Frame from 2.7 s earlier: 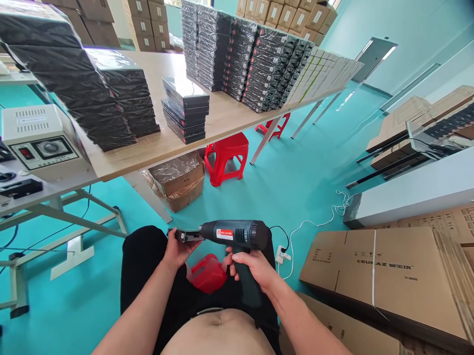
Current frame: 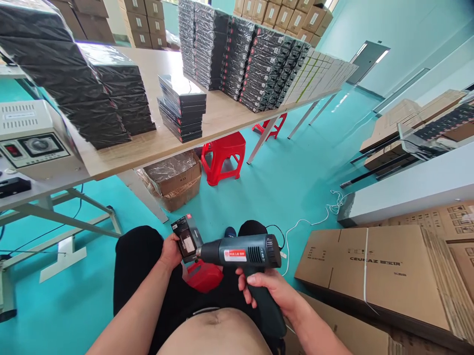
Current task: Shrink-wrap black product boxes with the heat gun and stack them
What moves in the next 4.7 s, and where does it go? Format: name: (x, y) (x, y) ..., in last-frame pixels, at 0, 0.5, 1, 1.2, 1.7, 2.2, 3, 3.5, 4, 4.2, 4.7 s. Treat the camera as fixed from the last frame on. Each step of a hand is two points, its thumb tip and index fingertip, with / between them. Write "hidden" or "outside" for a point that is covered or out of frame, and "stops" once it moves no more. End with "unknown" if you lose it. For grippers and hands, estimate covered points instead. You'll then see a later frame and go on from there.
dark teal heat gun: (248, 254) (252, 235) (246, 261) (259, 245) (255, 242) (251, 235) (265, 238) (262, 237) (255, 234) (251, 232) (235, 243)
black product box in film: (186, 238) (197, 251) (196, 240) (201, 239) (201, 239) (195, 243) (201, 245) (202, 237) (203, 237) (202, 237) (194, 241)
left hand: (181, 238)/(184, 231) (191, 245)/(193, 242) (192, 245)/(193, 234) (198, 245)/(198, 231) (197, 243)/(199, 233) (190, 246)/(193, 237) (202, 243)/(201, 235) (197, 244)/(201, 235) (196, 244)/(201, 235) (197, 244)/(201, 235) (196, 248)/(202, 237)
right hand: (251, 275)/(241, 270) (251, 252)/(242, 248) (254, 284)/(246, 279) (260, 264)/(251, 261) (256, 263)/(248, 259) (254, 256)/(244, 252) (266, 255)/(257, 252) (263, 253)/(254, 251) (254, 251)/(247, 249) (253, 250)/(246, 247) (239, 264)/(232, 260)

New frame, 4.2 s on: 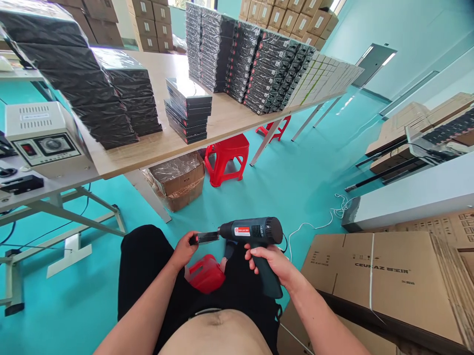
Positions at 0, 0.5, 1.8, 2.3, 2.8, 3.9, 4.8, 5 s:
dark teal heat gun: (253, 234) (237, 244) (256, 229) (240, 244) (249, 243) (247, 268) (235, 252) (238, 242)
black product box in film: (204, 238) (196, 242) (196, 241) (191, 241) (200, 239) (187, 242) stops
left hand: (199, 245)/(203, 236) (198, 248)/(204, 238) (189, 246)/(192, 236) (184, 242)/(186, 237) (194, 243)/(196, 232) (183, 234)/(189, 231) unknown
right hand: (255, 252)/(249, 249) (241, 265)/(234, 262) (253, 245)/(246, 243) (245, 268)/(236, 264) (251, 263)/(245, 259) (256, 295)/(247, 289) (245, 279)/(234, 275) (246, 262)/(237, 259)

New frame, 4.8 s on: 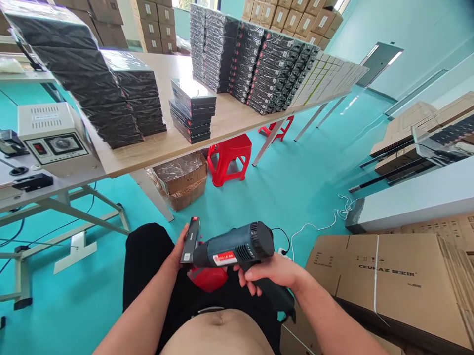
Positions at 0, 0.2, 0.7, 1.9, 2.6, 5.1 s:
dark teal heat gun: (237, 249) (240, 240) (232, 221) (243, 241) (257, 252) hidden
black product box in film: (191, 241) (191, 241) hidden (190, 235) (190, 232) (191, 81)
black product box in film: (53, 26) (53, 26) (53, 26) (53, 26) (53, 26) (29, 4)
right hand: (247, 276)/(236, 272) (248, 260)/(239, 257) (235, 246)/(230, 243) (242, 262)/(234, 257) (265, 272)/(252, 270) unknown

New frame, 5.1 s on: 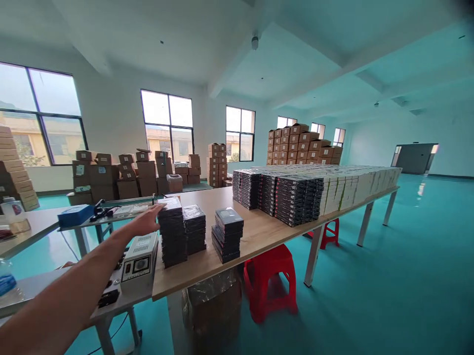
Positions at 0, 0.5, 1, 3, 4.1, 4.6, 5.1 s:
black product box in film: (170, 205) (145, 241) outside hidden outside outside outside
left hand: (156, 222)/(164, 202) (152, 246)/(144, 227) outside unknown

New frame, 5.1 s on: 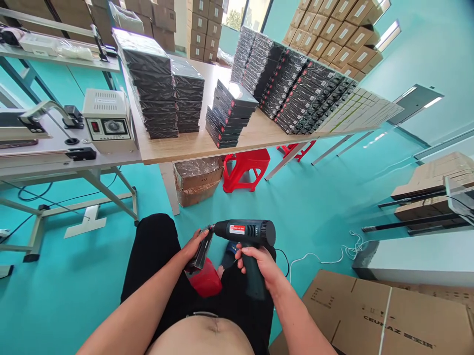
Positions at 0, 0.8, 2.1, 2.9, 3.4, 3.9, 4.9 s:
dark teal heat gun: (247, 233) (244, 229) (265, 247) (233, 256) (250, 241) (238, 243) (255, 242)
black product box in film: (200, 245) (198, 237) (203, 243) (203, 240) stops
right hand: (245, 251)/(239, 249) (242, 251)/(236, 248) (264, 262)/(255, 256) (241, 276)/(234, 272) (246, 262)/(240, 259) (240, 269)/(233, 265) (255, 268)/(247, 263)

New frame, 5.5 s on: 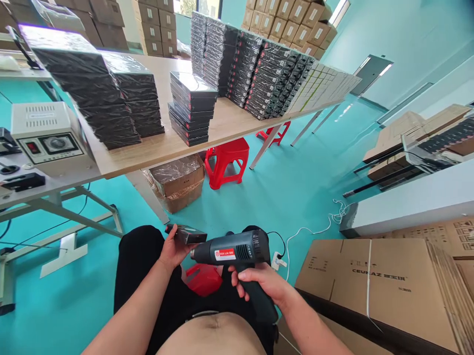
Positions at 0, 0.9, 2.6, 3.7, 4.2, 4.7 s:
dark teal heat gun: (236, 251) (238, 241) (249, 237) (247, 249) (247, 256) (251, 233)
black product box in film: (187, 235) (186, 236) (188, 232) (185, 235) (189, 239) (197, 248)
left hand: (181, 226)/(188, 227) (180, 228)/(184, 232) (175, 227)/(183, 230) (182, 241)/(183, 234) (185, 240)/(187, 238) (190, 243)/(193, 242)
right hand: (243, 271)/(235, 267) (237, 261)/(230, 258) (248, 254)/(240, 251) (250, 270)/(240, 266) (250, 278)/(240, 273) (250, 251)/(242, 247)

